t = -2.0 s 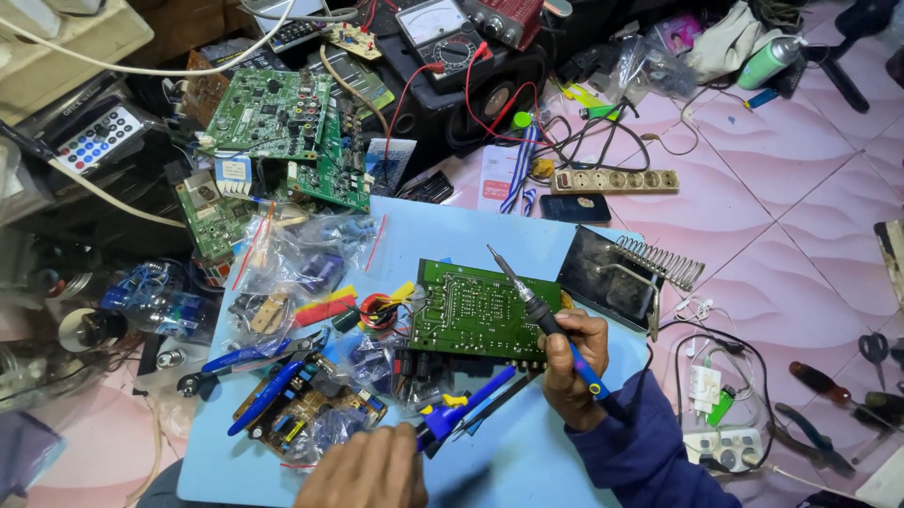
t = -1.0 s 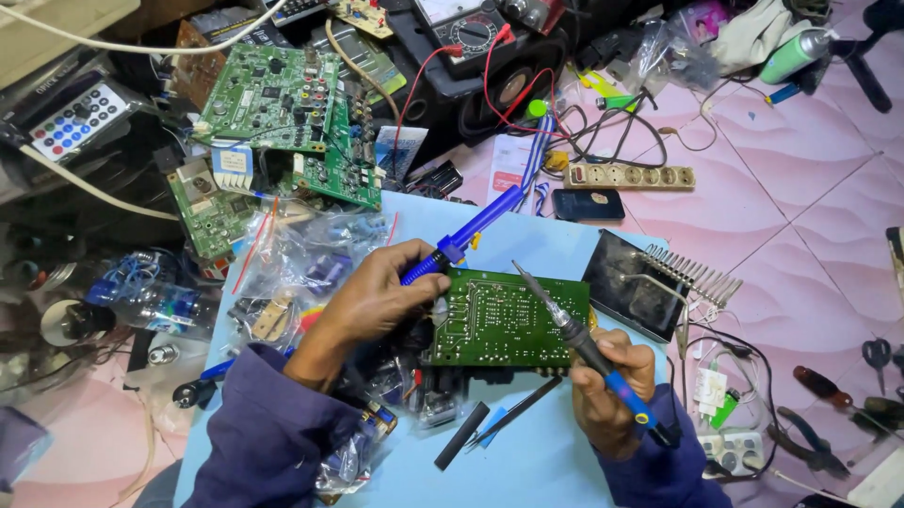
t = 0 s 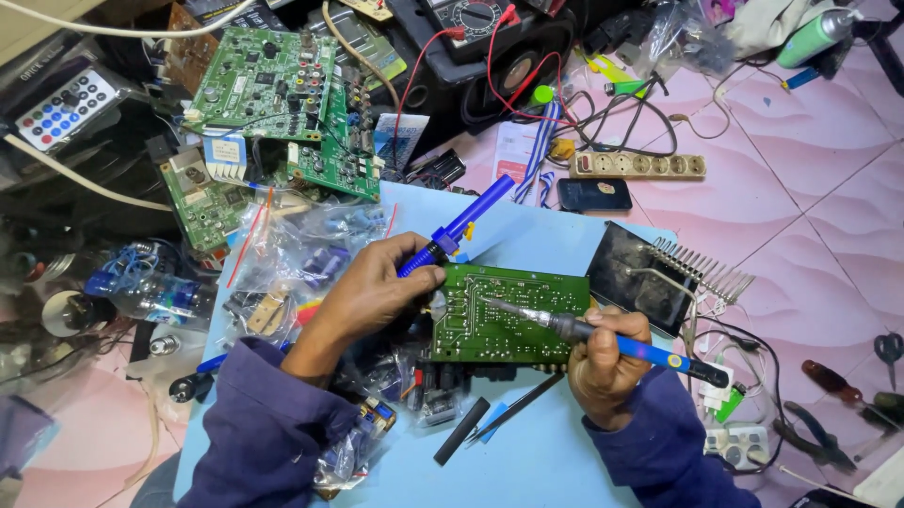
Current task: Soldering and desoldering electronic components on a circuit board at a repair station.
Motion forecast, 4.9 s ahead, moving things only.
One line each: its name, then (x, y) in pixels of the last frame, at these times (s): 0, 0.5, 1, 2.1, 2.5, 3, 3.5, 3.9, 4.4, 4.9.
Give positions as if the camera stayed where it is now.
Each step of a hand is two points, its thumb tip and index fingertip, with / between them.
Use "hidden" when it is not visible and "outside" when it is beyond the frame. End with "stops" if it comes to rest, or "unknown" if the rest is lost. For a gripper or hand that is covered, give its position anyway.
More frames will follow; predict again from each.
blue-handled soldering iron: (600, 337) (594, 338) (593, 340) (590, 339) (589, 338) (589, 340) (586, 337) (581, 349) (544, 392) (542, 393)
right hand: (607, 328)/(597, 328) (593, 329)/(591, 329) (594, 330)/(589, 332) (597, 331)/(598, 331) (594, 334)/(598, 333) (590, 337)/(596, 334) (584, 333)/(591, 331) (572, 343)/(585, 344) (537, 394)/(546, 388) (530, 401)/(539, 393)

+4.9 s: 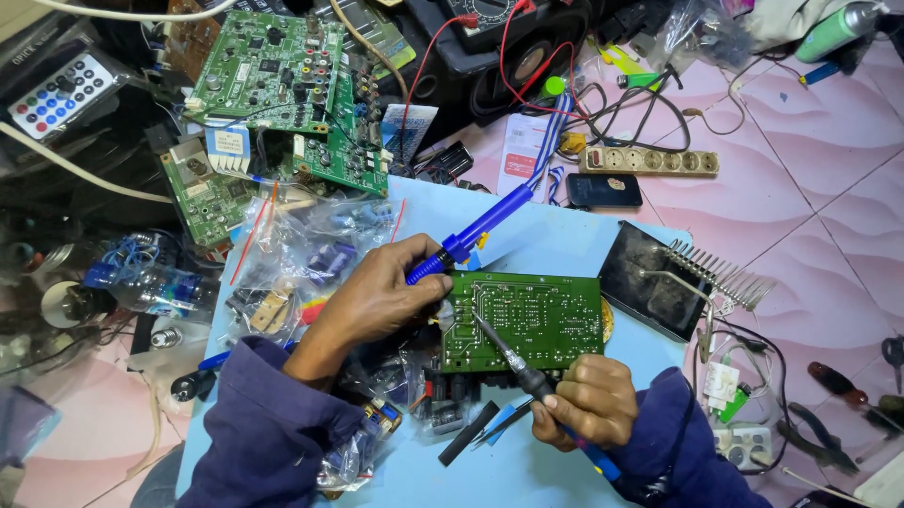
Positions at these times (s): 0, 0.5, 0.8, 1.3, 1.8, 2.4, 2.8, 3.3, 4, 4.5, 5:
blue-handled soldering iron: (552, 399) (556, 401) (557, 402) (671, 387) (708, 417) (683, 401) (693, 410) (683, 402) stops
blue and yellow desoldering pump: (458, 246) (458, 248) (457, 246) (455, 242) (423, 220) (415, 218) (419, 218) (423, 221) stops
dark green circuit board with solder joints: (523, 322) (523, 323) (523, 322) (520, 328) (504, 313) (494, 306) (495, 307) stops
left hand: (448, 281)/(441, 283) (449, 282)/(442, 283) (448, 281)/(440, 282) (450, 283)/(450, 280) (422, 264)/(438, 249) (416, 259)/(431, 248) (418, 259)/(439, 235) (422, 262)/(441, 238) (425, 262)/(439, 243) (424, 262)/(437, 250) (425, 263)/(438, 251)
right hand: (540, 407)/(550, 401) (545, 409)/(555, 405) (549, 408)/(557, 403) (677, 390)/(689, 393) (707, 406)/(718, 416) (672, 383)/(680, 395) (679, 395)/(693, 406) (668, 382)/(676, 395) (674, 383)/(683, 395) stops

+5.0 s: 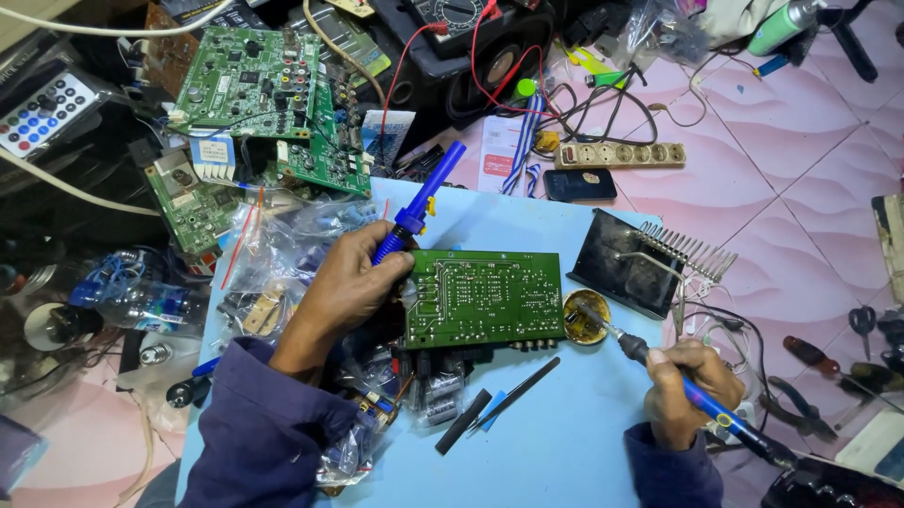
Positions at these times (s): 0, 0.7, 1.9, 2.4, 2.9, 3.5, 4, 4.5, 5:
blue-handled soldering iron: (667, 371) (674, 369) (551, 352) (537, 362) (531, 368) (530, 368) (540, 360) stops
left hand: (410, 254)/(423, 244) (410, 254)/(422, 244) (411, 262)/(406, 265) stops
right hand: (654, 355)/(664, 366) (665, 349)/(672, 357) (545, 359)/(553, 342) (532, 377)/(545, 357) (518, 388)/(536, 364) (519, 377)/(533, 360) (530, 365)/(544, 349) (533, 364)/(546, 349) (522, 368)/(536, 355)

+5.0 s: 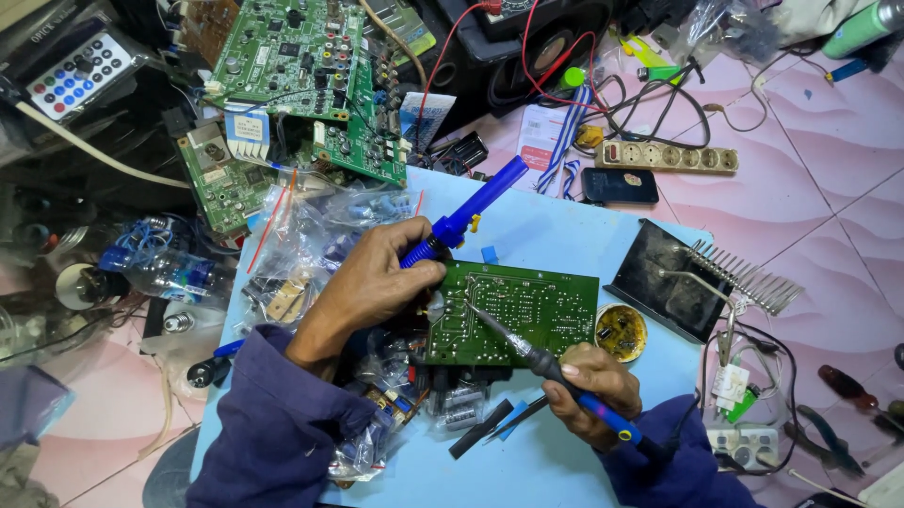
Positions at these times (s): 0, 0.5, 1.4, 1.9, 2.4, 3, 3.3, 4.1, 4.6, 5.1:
blue-handled soldering iron: (562, 378) (556, 382) (559, 371) (564, 369) (565, 371) (567, 371) (569, 371) (569, 370) (571, 367) (567, 356)
right hand: (549, 385)/(566, 375) (549, 390)/(561, 379) (548, 376)/(561, 365) (557, 372)/(568, 362) (559, 376)/(571, 364) (559, 378)/(572, 363) (564, 377)/(575, 363) (563, 376)/(575, 362) (566, 374)/(577, 359) (557, 363)/(568, 346)

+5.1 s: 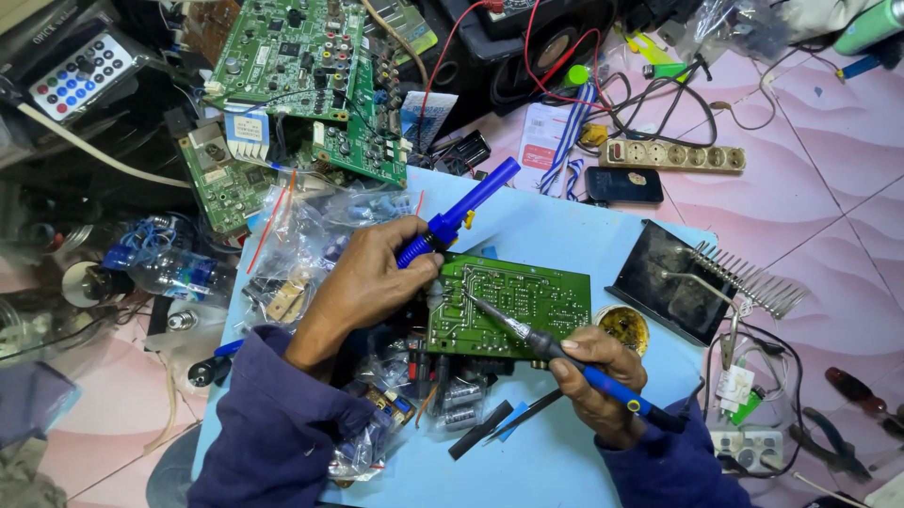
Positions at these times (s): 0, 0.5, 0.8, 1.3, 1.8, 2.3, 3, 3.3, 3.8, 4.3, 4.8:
blue-handled soldering iron: (568, 358) (567, 359) (566, 357) (566, 357) (566, 358) (567, 359) (566, 358) (565, 358) (582, 355) (587, 371) (583, 370)
blue and yellow desoldering pump: (444, 227) (417, 205) (360, 175) (346, 220) (367, 245) (378, 276) (392, 289) (396, 287) (360, 225) (418, 264) (418, 263)
left hand: (437, 259)/(437, 259) (426, 229)/(422, 224) (373, 201)/(372, 175) (374, 224)/(382, 200) (411, 252)/(404, 220) (433, 264)/(409, 250) (440, 275)/(429, 266) (441, 273)/(429, 264) (408, 220)/(391, 207) (459, 282)/(442, 286) (458, 283)/(448, 285)
right hand: (557, 366)/(568, 349) (557, 364)/(566, 348) (557, 363)/(566, 349) (557, 362)/(566, 348) (558, 363)/(567, 349) (557, 363)/(566, 350) (556, 362)/(565, 349) (559, 362)/(568, 349) (578, 358)/(584, 347) (590, 376)/(593, 362) (583, 375)/(588, 361)

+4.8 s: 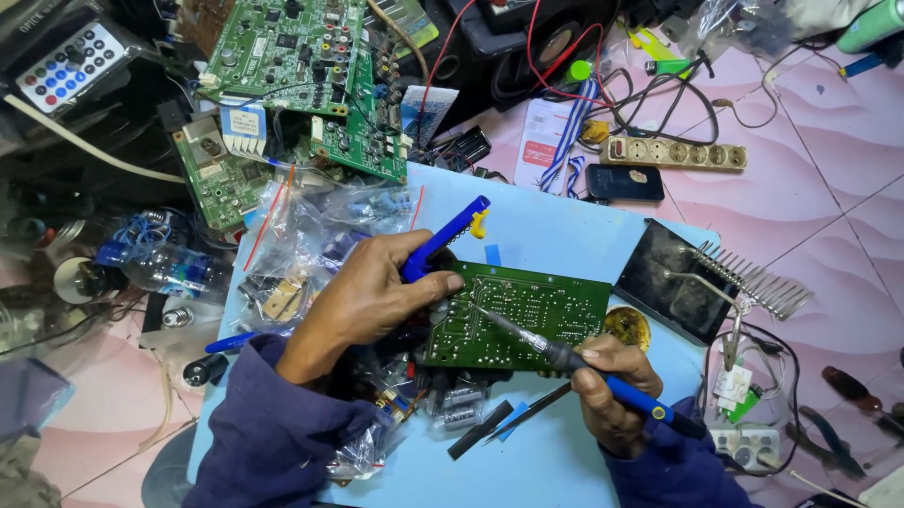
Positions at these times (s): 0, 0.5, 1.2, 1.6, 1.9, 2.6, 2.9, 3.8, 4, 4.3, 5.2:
right hand: (584, 375)/(589, 361) (576, 373)/(585, 356) (583, 370)/(590, 357) (577, 369)/(584, 356) (578, 370)/(585, 356) (576, 371)/(583, 355) (574, 371)/(582, 353) (563, 377)/(577, 368) (566, 378)/(577, 368) stops

